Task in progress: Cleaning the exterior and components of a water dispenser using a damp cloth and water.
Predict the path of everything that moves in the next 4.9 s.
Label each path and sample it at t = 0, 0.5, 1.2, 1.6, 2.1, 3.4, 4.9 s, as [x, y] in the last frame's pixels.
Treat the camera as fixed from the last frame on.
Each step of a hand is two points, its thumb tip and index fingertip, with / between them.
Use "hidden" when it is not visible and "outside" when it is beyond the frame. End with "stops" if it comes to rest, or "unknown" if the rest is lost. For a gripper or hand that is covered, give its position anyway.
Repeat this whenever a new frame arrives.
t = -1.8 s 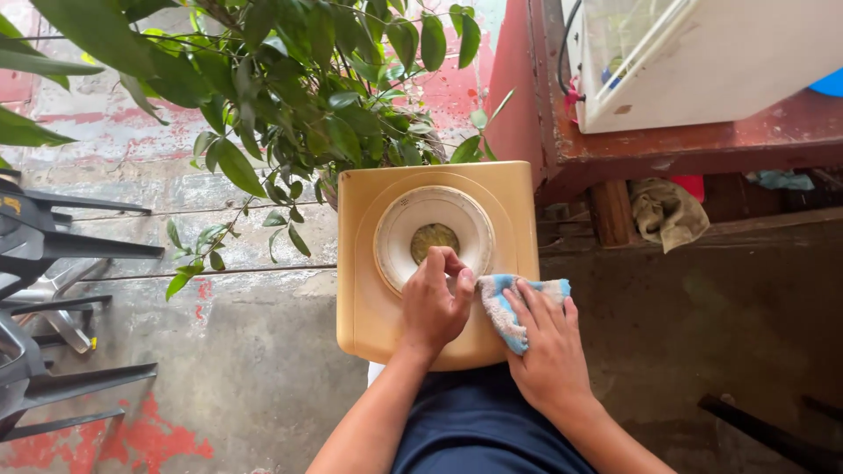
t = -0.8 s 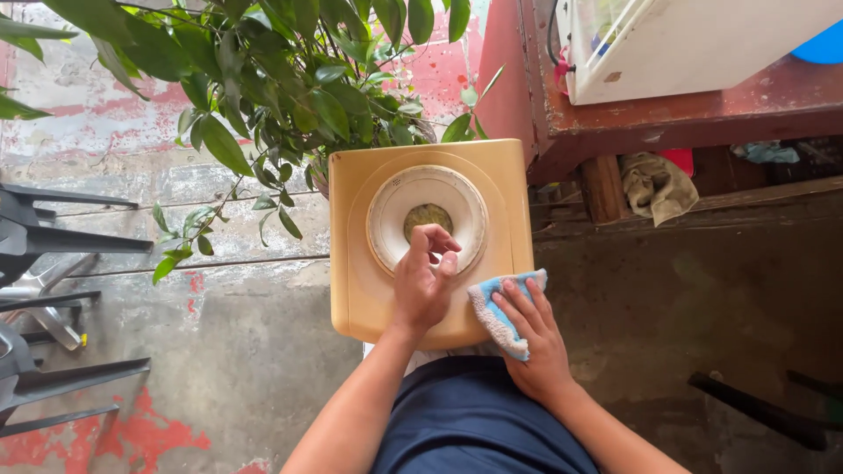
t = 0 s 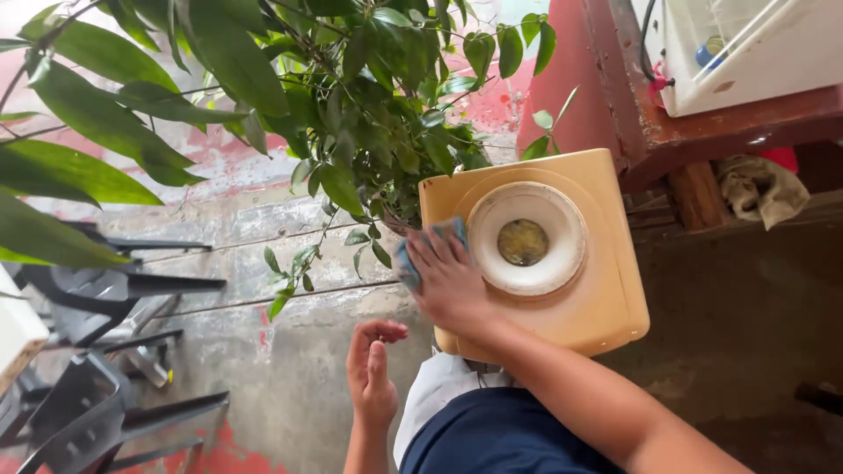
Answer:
blue and white striped cloth: [428, 250] [428, 279] [657, 444] outside [829, 291] outside outside
blue plastic water dipper: outside outside outside outside outside outside [799, 441]
left hand: [377, 342]/[392, 328] [397, 321]/[406, 315] [651, 461]/[667, 413] [813, 448]/[821, 429] [806, 278]/[798, 265] outside outside/[769, 449]
right hand: [413, 285]/[410, 242] [412, 321]/[408, 286] [657, 445]/[636, 425] outside outside outside [759, 442]/[735, 415]

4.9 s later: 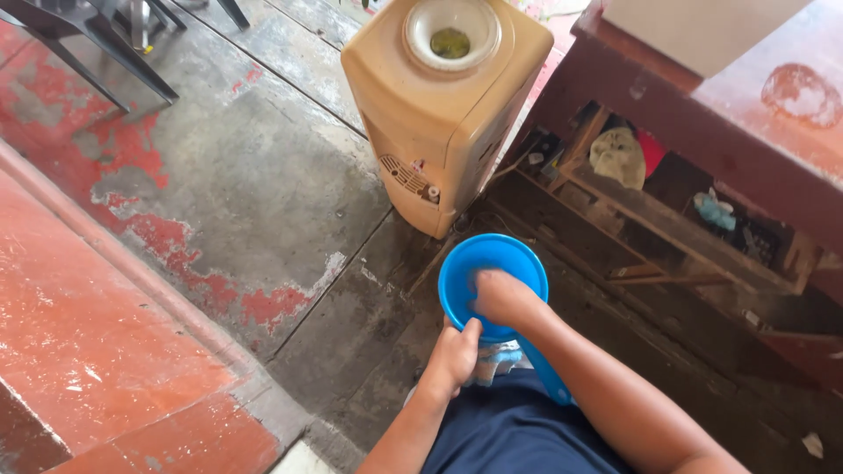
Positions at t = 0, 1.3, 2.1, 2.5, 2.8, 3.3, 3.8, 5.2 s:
blue and white striped cloth: [493, 361] [539, 314] [492, 324] [429, 334] [378, 344] [337, 293] [297, 153] [370, 210]
blue plastic water dipper: [493, 287] [518, 261] [456, 273] [411, 277] [359, 280] [350, 240] [344, 188] [381, 250]
left hand: [476, 318]/[474, 304] [517, 286]/[519, 278] [463, 305]/[459, 296] [406, 309]/[391, 293] [357, 315]/[352, 295] [336, 264]/[336, 258] [294, 169]/[301, 147] [366, 209]/[378, 195]
right hand: [474, 301]/[477, 281] [514, 273]/[506, 257] [460, 286]/[447, 266] [415, 234]/[423, 199] [357, 296]/[381, 245] [362, 265]/[369, 292] [345, 217]/[347, 240] [390, 252]/[393, 262]

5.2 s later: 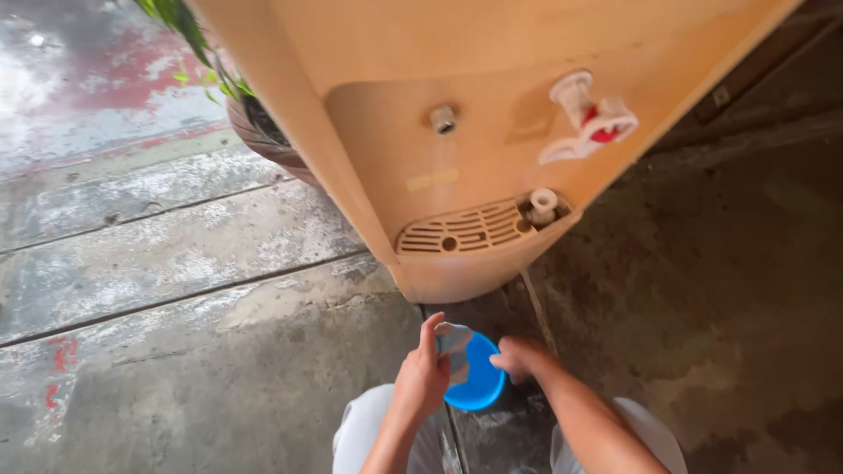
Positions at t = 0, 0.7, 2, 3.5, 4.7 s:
blue and white striped cloth: [453, 350] [471, 358] [430, 98] [439, 141] outside
blue plastic water dipper: [476, 373] [443, 356] stops
left hand: [443, 357]/[438, 317] [451, 349]/[455, 324] [400, 143]/[268, 63] [377, 175]/[304, 135] [369, 181]/[299, 166]
right hand: [493, 364]/[508, 370] [542, 334]/[465, 324] [385, 157]/[368, 50] [434, 180]/[365, 122] outside

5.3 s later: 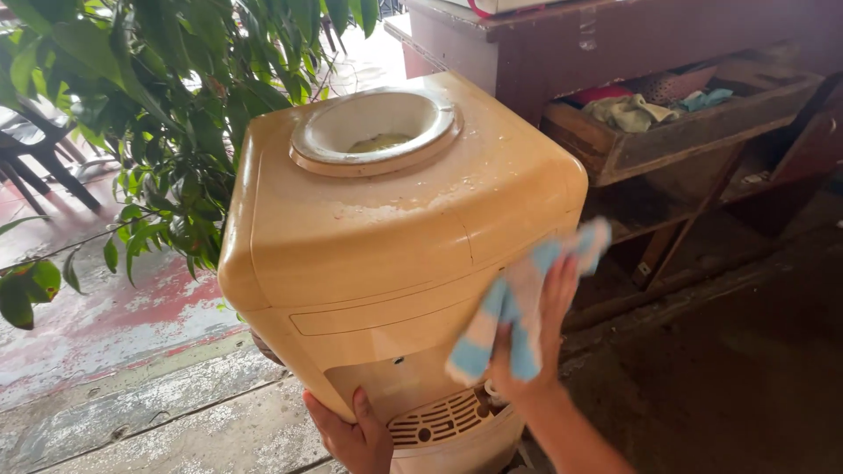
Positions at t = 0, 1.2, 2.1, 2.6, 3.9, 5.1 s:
blue and white striped cloth: [524, 300] [538, 338] [390, 388] [405, 426] [461, 378] [497, 385]
left hand: [359, 396]/[307, 393] [368, 394]/[311, 392] [359, 413]/[328, 387] [357, 420]/[334, 384] [400, 434]/[363, 416] outside/[392, 436]
right hand: [507, 312]/[545, 258] [531, 347]/[550, 316] [361, 424]/[371, 381] [398, 444]/[395, 411] [448, 390]/[473, 367] [479, 400]/[490, 377]

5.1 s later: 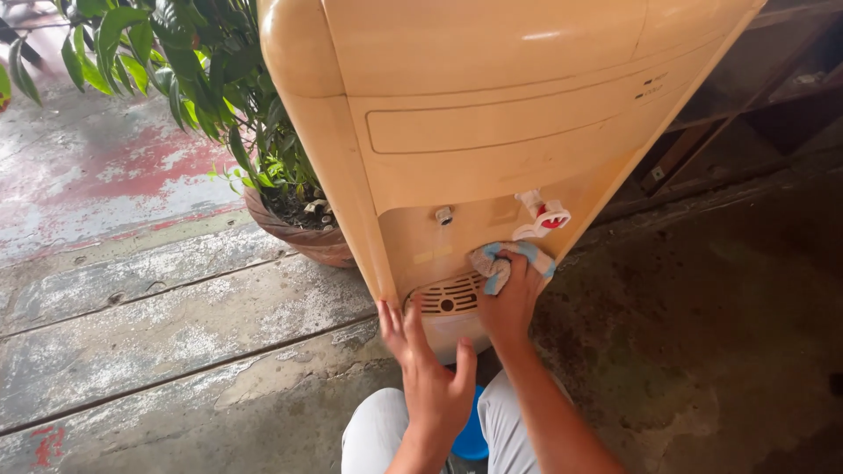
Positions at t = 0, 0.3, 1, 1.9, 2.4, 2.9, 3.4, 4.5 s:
blue and white striped cloth: [507, 262] [467, 278] [519, 275] [540, 270] [580, 232] [410, 246] [496, 268] [539, 301]
beige water dispenser: [481, 145] [481, 145] [462, 136] [448, 136] [452, 133] [464, 145] [469, 140] [456, 150]
red and white tap with lever: [548, 220] [548, 220] [548, 220] [548, 220] [548, 220] [548, 220] [548, 220] [559, 240]
left hand: [464, 340]/[407, 298] [452, 313]/[449, 296] [463, 286]/[457, 280] [465, 283]/[458, 284] [466, 283]/[458, 284] [448, 292]/[439, 275] [465, 288]/[456, 285] [462, 283]/[458, 285]
right hand: [487, 276]/[502, 254] [444, 290]/[461, 266] [519, 272]/[521, 255] [543, 273]/[545, 256] [568, 245]/[569, 233] [423, 270]/[428, 205] [487, 280]/[501, 252] [562, 298]/[566, 281]

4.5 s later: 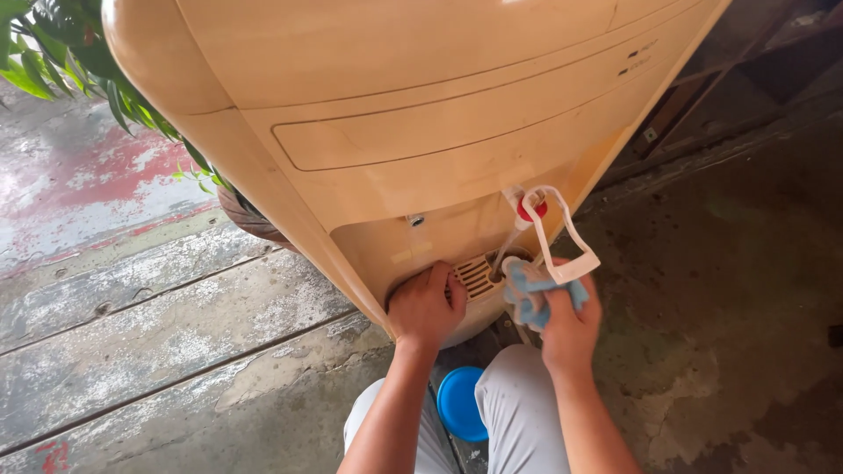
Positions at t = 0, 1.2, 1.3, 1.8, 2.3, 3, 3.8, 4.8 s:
blue and white striped cloth: [533, 290] [468, 259] [471, 257] [472, 236] [509, 243] [487, 260] [504, 257] [346, 258]
beige water dispenser: [428, 138] [413, 135] [413, 134] [405, 136] [412, 135] [434, 176] stops
red and white tap with lever: [551, 226] [535, 209] stops
left hand: [451, 275]/[448, 278] [452, 279]/[446, 271] [452, 279]/[447, 278] [454, 280]/[448, 273] [452, 281]/[448, 277] [394, 320]/[357, 316] [385, 290]/[333, 275] [354, 331]/[341, 285]
right hand: [557, 284]/[561, 266] [458, 276]/[463, 257] [467, 274]/[472, 253] [454, 276]/[444, 225] [487, 261]/[499, 225] [456, 279]/[482, 251] [485, 286]/[488, 257] [313, 292]/[320, 253]

